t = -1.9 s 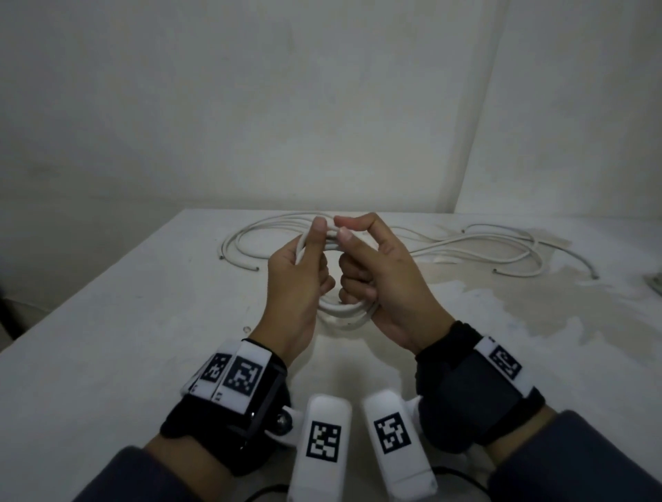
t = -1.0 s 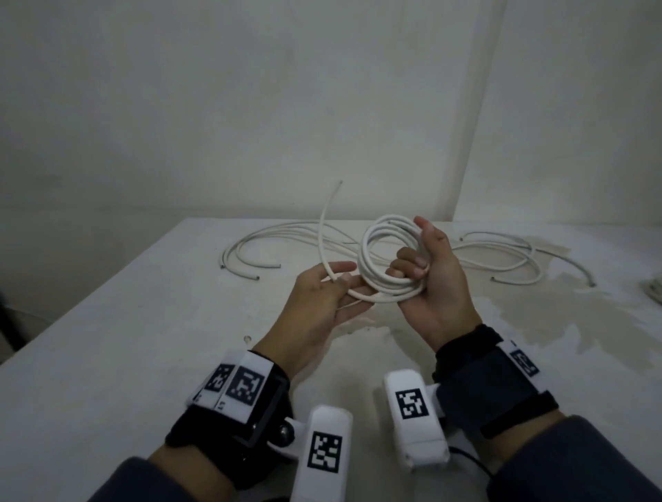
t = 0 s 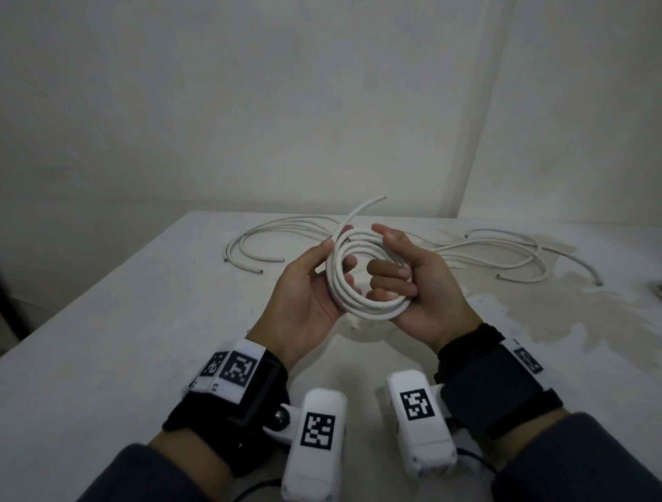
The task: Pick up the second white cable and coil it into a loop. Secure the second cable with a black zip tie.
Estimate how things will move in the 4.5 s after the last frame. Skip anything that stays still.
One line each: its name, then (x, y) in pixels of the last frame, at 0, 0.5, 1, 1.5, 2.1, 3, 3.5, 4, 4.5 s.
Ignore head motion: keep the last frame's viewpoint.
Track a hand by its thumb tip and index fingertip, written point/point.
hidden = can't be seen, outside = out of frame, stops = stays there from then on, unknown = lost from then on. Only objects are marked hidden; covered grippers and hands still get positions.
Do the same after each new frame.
white cable: (362, 274) (359, 284) (359, 291) (360, 299) (355, 289) (368, 324) (477, 333) (506, 340) (492, 336)
black zip tie: hidden hidden hidden hidden hidden hidden hidden outside (645, 318)
left hand: (333, 239)/(356, 231) (340, 239)/(349, 233) (355, 238)/(346, 253) (366, 258)/(348, 262) (339, 246)/(337, 258) (357, 293)/(367, 307) (460, 298)/(468, 312) (486, 303)/(491, 318) (471, 297)/(478, 312)
right hand: (384, 238)/(381, 232) (378, 233)/(361, 240) (376, 238)/(364, 241) (372, 244)/(367, 258) (364, 247)/(350, 245) (368, 314)/(368, 310) (641, 337)/(635, 333) outside (651, 310)/(650, 292)

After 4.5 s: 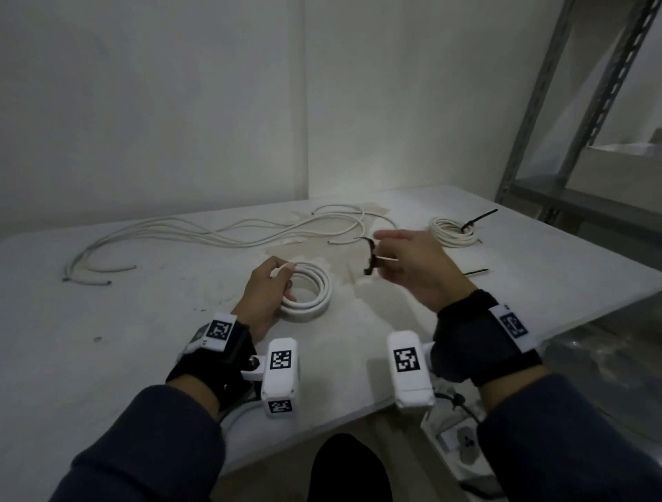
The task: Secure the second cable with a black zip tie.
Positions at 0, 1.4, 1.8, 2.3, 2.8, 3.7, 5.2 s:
white cable: (306, 289) (227, 303) (226, 300) (226, 301) (218, 298) (216, 299) (213, 305)
black zip tie: (370, 255) (226, 261) (218, 264) (217, 273) (218, 260) (215, 255) (207, 272)
left hand: (289, 264)/(293, 274) (205, 266)/(210, 263) (206, 265)/(220, 272) (207, 266)/(225, 266) (202, 259)/(198, 272) (196, 264)/(210, 260) (197, 262)/(204, 258)
right hand: (373, 249)/(370, 238) (213, 273)/(225, 232) (210, 274)/(219, 237) (219, 285)/(221, 274) (211, 270)/(214, 260) (213, 240)/(207, 249) (209, 273)/(204, 263)

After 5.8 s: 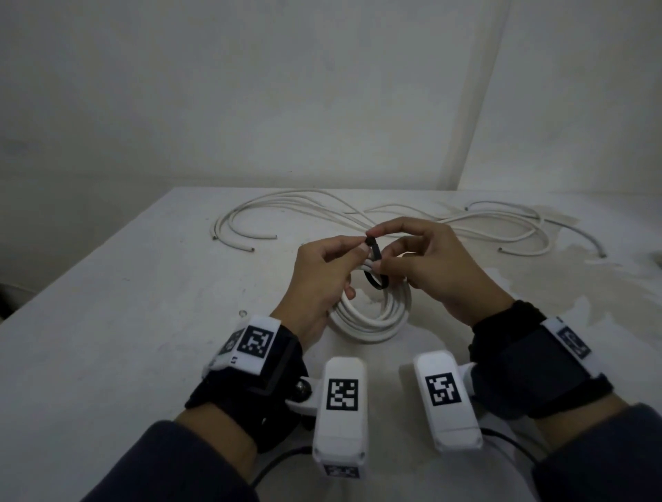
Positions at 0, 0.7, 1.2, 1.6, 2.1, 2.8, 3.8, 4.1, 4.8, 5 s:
white cable: (370, 304) (371, 306) (370, 305) (370, 306) (371, 307) (370, 308) (380, 318) (396, 304) (390, 319) (406, 323)
black zip tie: (374, 261) (376, 262) (374, 262) (376, 262) (377, 262) (372, 260) (389, 261) (403, 250) (399, 250) (413, 257)
left hand: (362, 247)/(369, 243) (364, 247)/(374, 244) (364, 248)/(376, 245) (366, 248)/(377, 243) (369, 248)/(381, 242) (365, 251)/(377, 252) (380, 261)/(390, 267) (390, 258)/(399, 265) (398, 265)/(390, 278) (412, 270)/(401, 282)
right hand: (373, 266)/(366, 236) (374, 266)/(370, 241) (371, 266)/(368, 240) (373, 265)/(371, 242) (375, 263)/(376, 246) (365, 282)/(365, 242) (381, 243)/(387, 255) (399, 226)/(405, 232) (396, 232)/(402, 243) (405, 238)/(412, 246)

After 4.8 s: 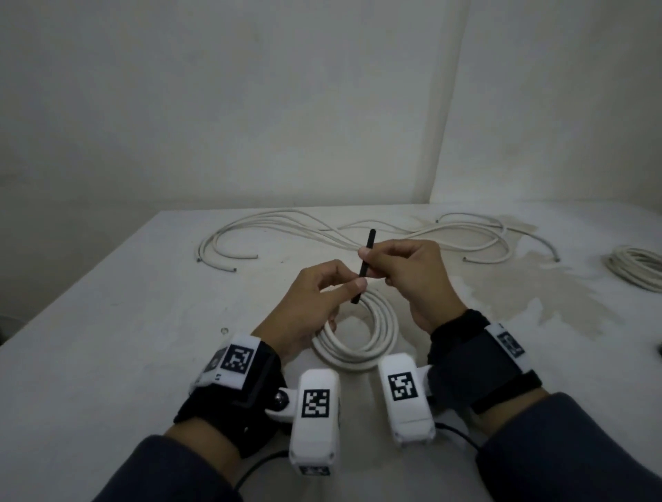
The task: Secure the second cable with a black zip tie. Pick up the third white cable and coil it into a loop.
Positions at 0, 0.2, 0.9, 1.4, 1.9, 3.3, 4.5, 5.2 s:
white cable: (356, 329) (360, 333) (461, 291) (566, 246) (582, 234) (588, 237) stops
black zip tie: (364, 266) (377, 271) (507, 228) (628, 205) hidden (656, 230) (656, 230) hidden
white cable: (343, 245) (343, 245) (343, 245) (362, 255) (368, 255) (349, 305) (258, 262) (272, 250)
left hand: (364, 279)/(357, 292) (376, 283)/(367, 295) (495, 240)/(490, 250) (530, 243)/(511, 251) (509, 215)/(515, 214) (290, 158)/(306, 160) (300, 270)/(312, 270) (278, 272)/(280, 247)
right hand: (362, 250)/(366, 259) (371, 254)/(377, 261) (511, 267)/(501, 275) (607, 235)/(618, 242) (617, 223)/(621, 228) (479, 296)/(473, 297) (405, 290)/(403, 261) (326, 255)/(328, 260)

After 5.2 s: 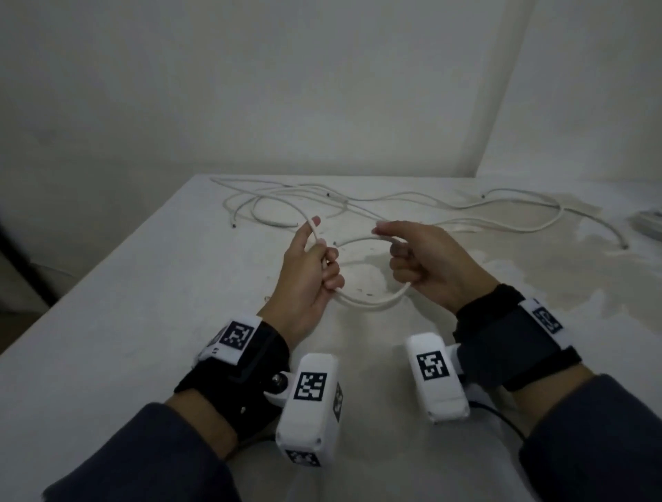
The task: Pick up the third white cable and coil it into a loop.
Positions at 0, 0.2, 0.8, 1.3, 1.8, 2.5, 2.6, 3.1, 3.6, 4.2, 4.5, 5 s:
white cable: (307, 220) (314, 216) (334, 236) (328, 239) (353, 256) (371, 255) (371, 258) (362, 271) (379, 281) (363, 280) (363, 268) (357, 253)
left hand: (323, 245)/(325, 218) (328, 242)/(335, 217) (371, 259)/(368, 241) (356, 245)/(357, 237) (349, 237)/(355, 244) (344, 240)/(355, 236) (318, 243)/(315, 234) (350, 226)/(364, 205) (369, 239)/(386, 243) (360, 227)/(375, 241) (362, 219)/(365, 219) (345, 208)/(348, 221)
right hand: (376, 229)/(378, 235) (372, 246)/(399, 247) (366, 241)/(373, 233) (356, 276)/(354, 224) (374, 265)/(374, 193) (418, 198)/(409, 221) (416, 197)/(411, 223) (376, 221)/(399, 236) (373, 226)/(386, 248) (365, 252)/(360, 215) (366, 250)/(374, 220) (367, 234)/(373, 235)

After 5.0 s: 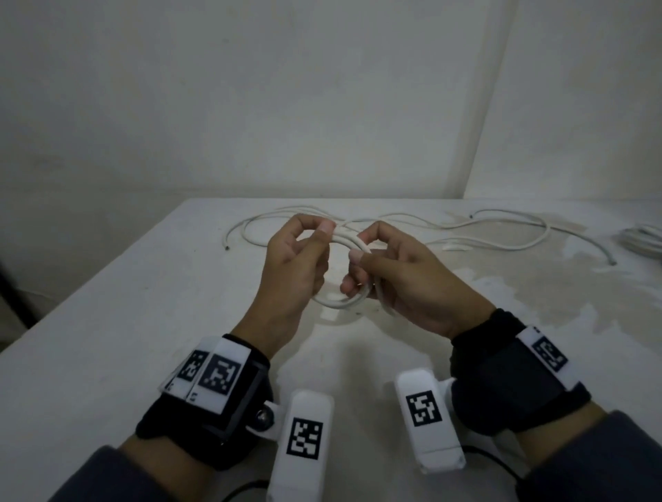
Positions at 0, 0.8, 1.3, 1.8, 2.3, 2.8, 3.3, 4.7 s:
white cable: (341, 269) (387, 229) (371, 227) (364, 247) (353, 262) (351, 270) (350, 281) (328, 259)
left hand: (329, 224)/(331, 236) (343, 246)/(359, 287) (362, 270)/(372, 268) (340, 236)/(348, 216) (328, 224)/(350, 215) (332, 238)/(358, 221) (339, 238)/(360, 240) (300, 206)/(317, 215)
right hand: (351, 250)/(357, 250) (423, 194)/(417, 215) (408, 196)/(402, 216) (399, 210)/(390, 231) (376, 226)/(376, 227) (370, 238)/(374, 240) (361, 242)/(369, 248) (362, 234)/(384, 248)

